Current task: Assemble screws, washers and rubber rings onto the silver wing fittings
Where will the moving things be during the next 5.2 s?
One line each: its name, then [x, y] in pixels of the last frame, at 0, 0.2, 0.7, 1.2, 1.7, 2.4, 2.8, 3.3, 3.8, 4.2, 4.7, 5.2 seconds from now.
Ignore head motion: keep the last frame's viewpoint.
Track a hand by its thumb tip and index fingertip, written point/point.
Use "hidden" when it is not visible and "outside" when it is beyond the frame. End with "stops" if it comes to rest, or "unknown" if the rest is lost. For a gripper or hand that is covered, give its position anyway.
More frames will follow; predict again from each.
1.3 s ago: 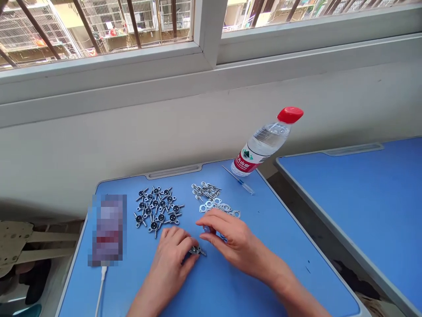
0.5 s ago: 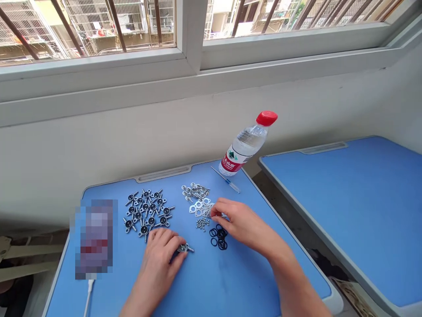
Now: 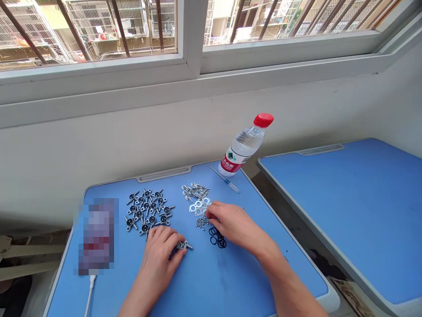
small purple-handled screwdriver: hidden hidden [205, 228] [200, 231] [194, 235] [192, 229] [190, 232] [204, 235] [189, 233] [188, 236] [187, 237] [182, 242]
right hand: [215, 216]/[211, 224] [212, 215]/[211, 224] [200, 229]/[195, 236] [193, 241]/[192, 252] [193, 237]/[181, 238] [191, 229]/[181, 231] [191, 225]/[184, 237] [194, 221]/[186, 218] [189, 230]/[179, 231] [186, 234]/[177, 236] [185, 235]/[176, 239] [185, 242]/[171, 242]

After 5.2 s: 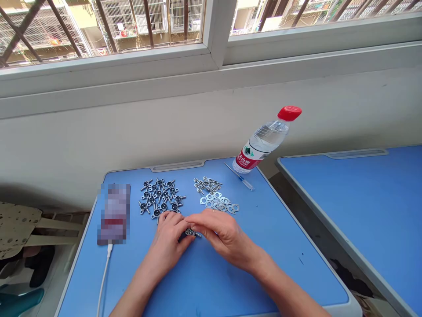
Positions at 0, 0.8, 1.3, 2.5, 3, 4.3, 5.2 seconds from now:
small purple-handled screwdriver: [194, 225] [198, 224] [198, 224] [199, 223] [198, 226] [204, 215] [203, 221]
right hand: [197, 225]/[183, 223] [201, 222]/[187, 215] [199, 223]/[188, 217] [198, 223]/[190, 221] [197, 226]/[191, 230] [204, 208]/[202, 213] [203, 219]/[194, 218]

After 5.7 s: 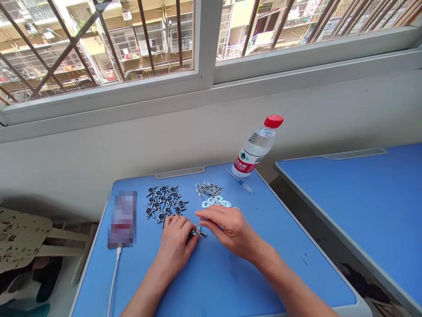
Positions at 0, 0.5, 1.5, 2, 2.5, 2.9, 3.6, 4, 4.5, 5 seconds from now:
right hand: [202, 219]/[194, 217] [202, 221]/[188, 215] [197, 218]/[195, 219] [200, 217]/[190, 215] [198, 218]/[203, 222] [199, 215]/[193, 213] [199, 216]/[200, 221] [198, 217]/[193, 213] [202, 219]/[191, 213] [203, 219]/[195, 220]

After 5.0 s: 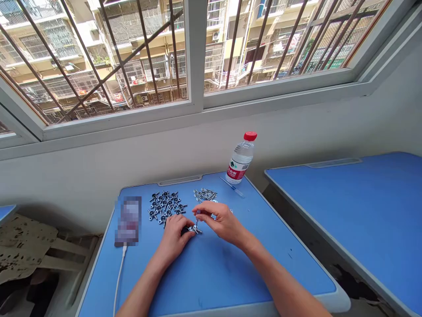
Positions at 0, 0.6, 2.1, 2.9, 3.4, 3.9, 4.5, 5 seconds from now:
small purple-handled screwdriver: [198, 217] [199, 215] [198, 217] [193, 219] [189, 221] [193, 219] stops
right hand: [198, 214]/[192, 216] [195, 212]/[200, 215] [194, 211]/[193, 217] [193, 214]/[189, 216] [190, 220]/[179, 220] [189, 216]/[190, 221] [194, 216]/[182, 211] [194, 215]/[185, 218]

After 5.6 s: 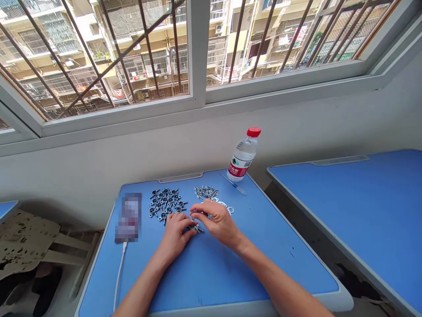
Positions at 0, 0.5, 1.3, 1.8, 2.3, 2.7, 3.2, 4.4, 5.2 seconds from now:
right hand: [194, 211]/[190, 216] [193, 215]/[184, 216] [191, 215]/[185, 218] [191, 215]/[184, 219] [190, 215]/[184, 218] [190, 215]/[184, 219] [190, 215]/[185, 220] [189, 219]/[180, 219] [189, 217]/[180, 217]

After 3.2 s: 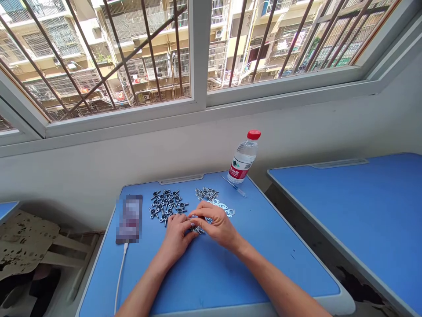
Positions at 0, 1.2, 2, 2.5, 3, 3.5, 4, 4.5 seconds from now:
small purple-handled screwdriver: [193, 217] [189, 220] [189, 218] [193, 215] [201, 211] stops
right hand: [192, 216]/[187, 221] [191, 220]/[182, 220] [191, 218]/[182, 217] [193, 215]/[188, 216] [199, 209]/[197, 213] [197, 210]/[195, 215] [196, 212]/[201, 220] [199, 212]/[201, 217]

